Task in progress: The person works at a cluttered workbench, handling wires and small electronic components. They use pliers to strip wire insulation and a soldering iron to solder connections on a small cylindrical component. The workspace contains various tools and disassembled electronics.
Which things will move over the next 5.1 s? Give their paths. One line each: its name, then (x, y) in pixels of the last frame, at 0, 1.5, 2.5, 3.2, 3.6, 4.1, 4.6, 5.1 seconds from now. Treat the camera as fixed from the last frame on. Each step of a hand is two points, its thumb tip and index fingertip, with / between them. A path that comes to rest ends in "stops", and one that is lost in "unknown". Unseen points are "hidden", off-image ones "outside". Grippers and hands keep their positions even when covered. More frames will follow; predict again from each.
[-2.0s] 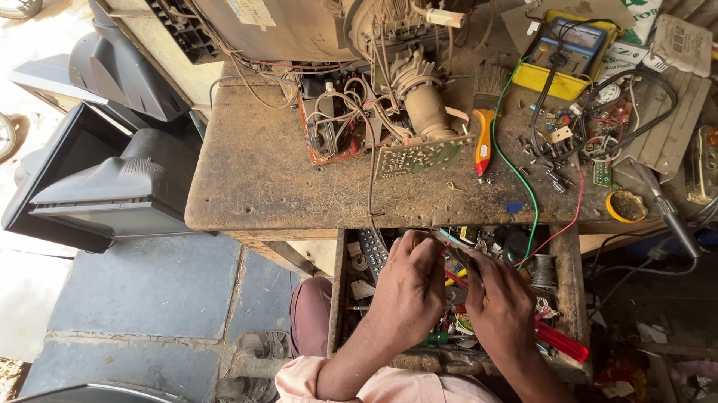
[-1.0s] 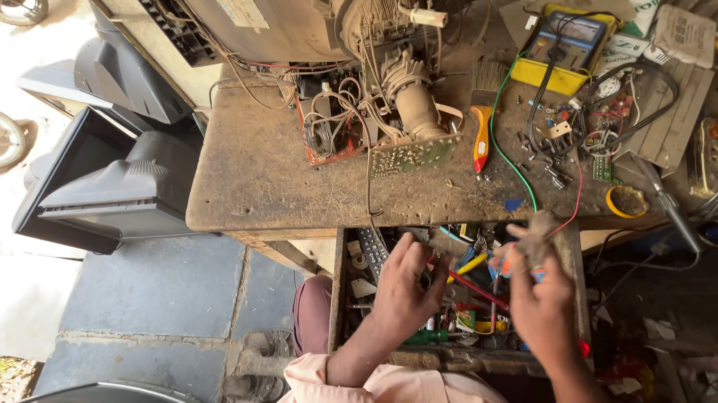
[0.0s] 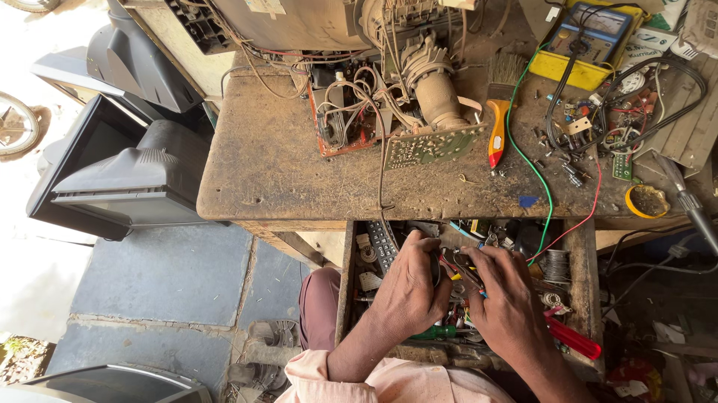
pliers with blue and red handles: (466, 270) (473, 259) (561, 247) (456, 287) (442, 242) stops
grey rubber anode cap on a wire: (435, 269) (443, 255) (431, 262) (407, 266) (351, 302) (367, 299) (360, 297) (360, 297)
left hand: (443, 277)/(434, 242) (452, 270)/(439, 233) (446, 261)/(429, 230) (421, 272)/(405, 231) (364, 306)/(344, 269) (395, 317)/(352, 282) (402, 331)/(349, 290) (396, 335)/(340, 299)
right hand: (473, 288)/(470, 247) (474, 265)/(477, 249) (555, 246)/(541, 243) (450, 301)/(465, 265) (527, 225)/(538, 211) (483, 184)/(494, 176) (514, 187)/(520, 181) (509, 184)/(501, 175)

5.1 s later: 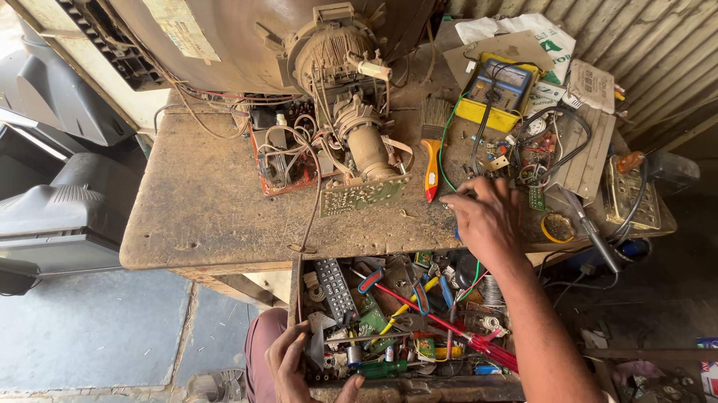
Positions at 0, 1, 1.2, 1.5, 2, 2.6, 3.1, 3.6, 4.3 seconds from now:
small cylindrical component: hidden (443, 299) (440, 299) (423, 293) (422, 289) (431, 290) stops
soldering iron: (590, 227) (590, 227) (590, 227) (590, 227) (593, 234) (563, 344) (534, 339) stops
left hand: (357, 370)/(297, 338) (441, 309)/(443, 296) (437, 305)/(440, 295) (423, 301)/(424, 298) (415, 291)/(420, 285) (426, 292)/(433, 284) stops
right hand: (455, 211)/(448, 203) (452, 303)/(456, 288) (447, 304)/(449, 291) (501, 279)/(522, 271) (605, 258)/(614, 253) (591, 360)/(582, 347) (566, 359)/(561, 349) stops

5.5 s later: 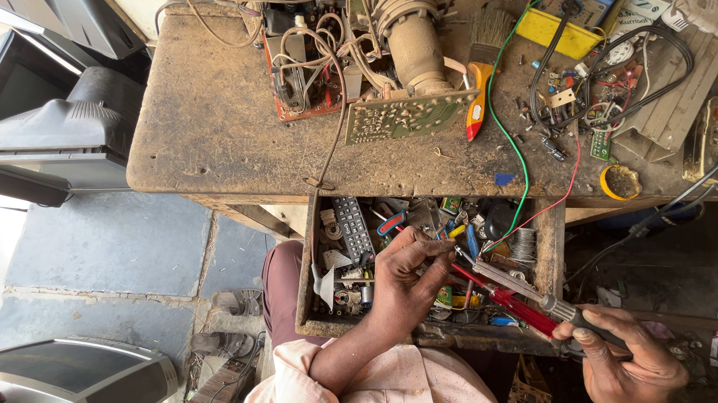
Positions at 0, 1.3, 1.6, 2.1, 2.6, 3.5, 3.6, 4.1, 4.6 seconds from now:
small cylindrical component: (457, 250) (453, 248) (455, 250) (459, 253) (476, 260) (478, 265) (480, 266) (480, 269) (468, 257)
soldering iron: (562, 310) (561, 311) (563, 314) (564, 312) (569, 266) (560, 255) (567, 260) (558, 258) (615, 300)
left hand: (449, 256)/(455, 246) (447, 256)/(443, 244) (446, 255)/(445, 246) (453, 258)/(445, 244) (466, 267)/(457, 248) (469, 270)/(462, 254) (470, 275)/(465, 258) (468, 271)/(462, 259) (460, 262)/(463, 261)
right hand: (585, 329)/(585, 318) (582, 333)/(587, 312) (585, 334)/(585, 320) (596, 325)/(585, 312) (496, 290)/(526, 283) (486, 279)/(519, 268) (490, 276)/(523, 269) (484, 282)/(515, 275) (614, 325)/(615, 302)

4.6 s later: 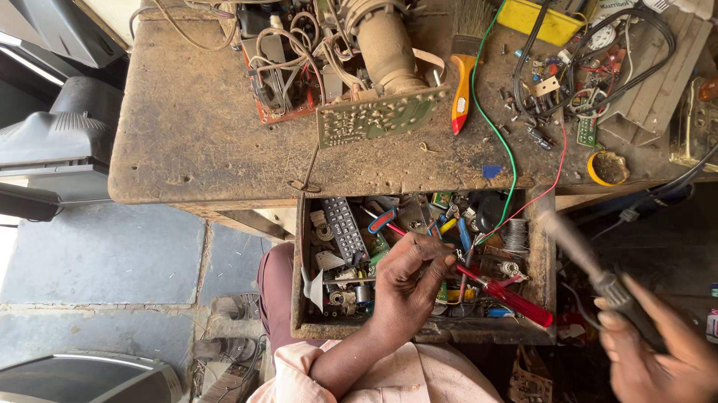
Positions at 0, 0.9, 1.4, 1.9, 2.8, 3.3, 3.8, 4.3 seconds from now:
small cylindrical component: (458, 253) (459, 255) (460, 255) (455, 254) (457, 253) (458, 253) (461, 258) (471, 260)
soldering iron: (609, 288) (577, 308) (576, 308) (568, 308) (566, 305) (570, 305) (637, 274) (542, 246)
left hand: (450, 258)/(453, 257) (451, 260)/(455, 259) (452, 261)/(457, 259) (449, 258)/(451, 252) (450, 260)/(453, 249) (450, 261)/(452, 249) (455, 262)/(457, 248) (461, 272)/(464, 257)
right hand: (610, 313)/(610, 289) (598, 324)/(605, 309) (597, 323)/(603, 309) (588, 326)/(592, 310) (595, 321)/(597, 311) (597, 321)/(597, 306) (602, 300)/(592, 288) (477, 273)/(505, 270)

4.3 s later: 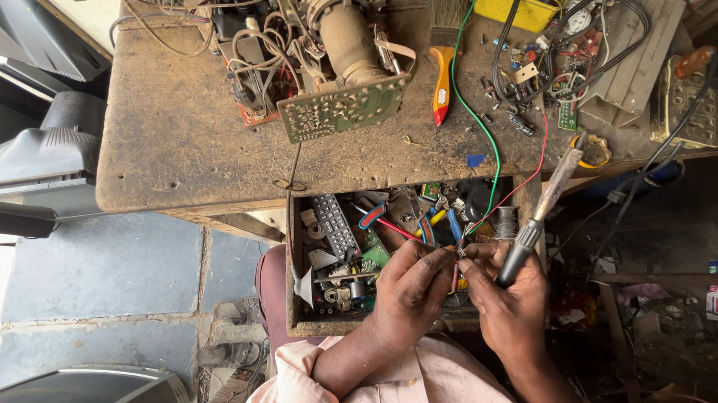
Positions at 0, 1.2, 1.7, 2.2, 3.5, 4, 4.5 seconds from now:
soldering iron: (530, 235) (534, 239) (543, 236) (540, 236) (581, 301) (568, 300) (566, 299)
left hand: (450, 265)/(451, 250) (447, 257)/(444, 251) (445, 252)/(442, 240) (449, 256)/(449, 239) (445, 249)/(447, 248) stops
right hand: (468, 265)/(494, 261) (469, 266)/(500, 259) (475, 267)/(508, 256) (471, 260)/(504, 254) (602, 318)/(612, 306) (590, 317)/(594, 302) (588, 326)/(591, 302)

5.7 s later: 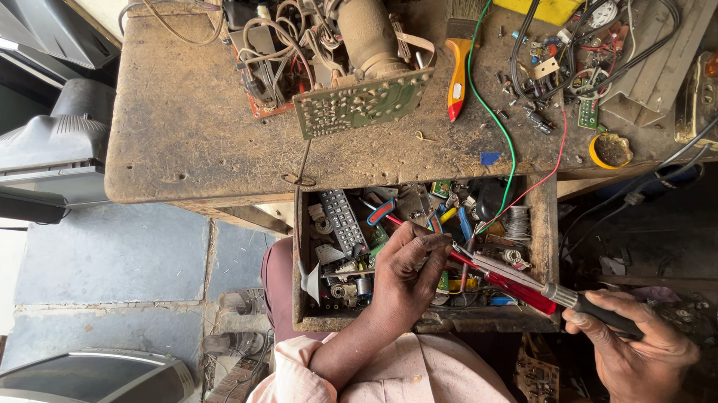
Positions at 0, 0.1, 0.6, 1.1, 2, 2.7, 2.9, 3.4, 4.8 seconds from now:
small cylindrical component: (455, 246) (455, 247) (455, 245) (452, 244) (450, 243) (470, 261) (468, 261) (464, 256) (453, 253)
soldering iron: (563, 296) (563, 295) (562, 297) (559, 300) (556, 296) (547, 240) (544, 239) (548, 241) (577, 310)
left hand: (446, 250)/(450, 241) (446, 250)/(450, 241) (446, 251)/(447, 244) (444, 252)/(448, 247) (442, 251)/(436, 249) (460, 267)/(450, 269) (460, 268)/(449, 268) (457, 263)/(447, 262) (445, 259)/(449, 252)
right hand: (581, 309)/(588, 298) (580, 307)/(588, 299) (583, 310)/(586, 299) (579, 312)/(580, 300) (579, 308)/(577, 297) (483, 280)/(514, 264) (480, 269)/(504, 262) (482, 272)/(511, 263) (610, 332)/(617, 310)

